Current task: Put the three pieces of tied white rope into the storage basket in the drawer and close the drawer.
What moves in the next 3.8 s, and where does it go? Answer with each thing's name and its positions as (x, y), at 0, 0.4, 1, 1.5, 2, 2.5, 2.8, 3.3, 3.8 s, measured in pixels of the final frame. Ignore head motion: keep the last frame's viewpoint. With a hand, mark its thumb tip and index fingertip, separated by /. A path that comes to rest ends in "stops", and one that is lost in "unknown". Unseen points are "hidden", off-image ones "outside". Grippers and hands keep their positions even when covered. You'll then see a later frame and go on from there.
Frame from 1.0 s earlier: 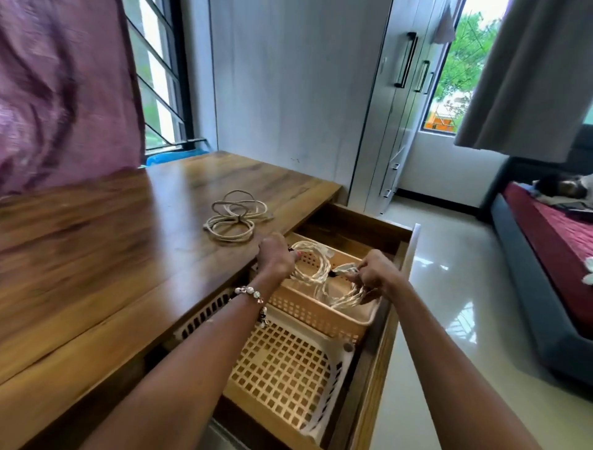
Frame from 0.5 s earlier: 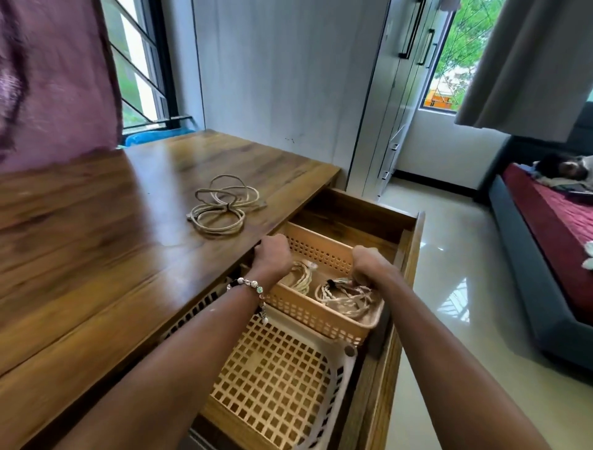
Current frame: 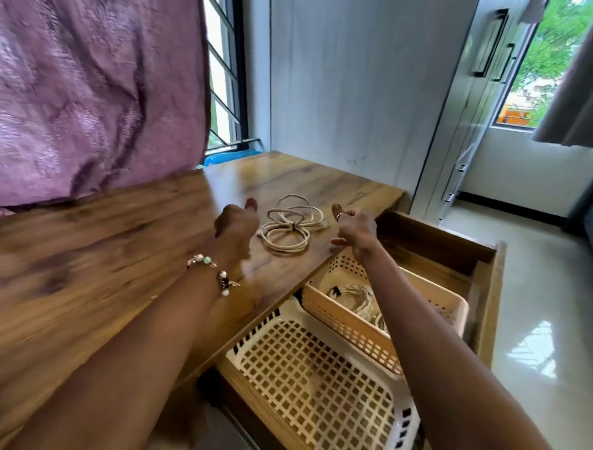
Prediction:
large looped white rope with black tie: (291, 225) (294, 221) (328, 283) outside hidden hidden hidden hidden hidden
wooden desk drawer: (371, 329) (371, 329) (371, 329) (371, 329) (371, 329) (369, 327) (351, 319) (333, 293) (320, 293)
left hand: (254, 197)/(243, 220) (278, 233)/(266, 230) (318, 273)/(307, 284) (271, 323)/(266, 332) (306, 326)/(306, 322) outside/(465, 394) outside/(420, 362) (278, 345)/(253, 280) (256, 326)/(237, 295)
right hand: (332, 208)/(336, 218) (312, 217)/(313, 218) (368, 241)/(356, 247) (329, 343)/(322, 347) (340, 329)/(336, 323) (486, 379)/(473, 371) (459, 359)/(436, 353) (303, 282)/(310, 302) (261, 279)/(275, 283)

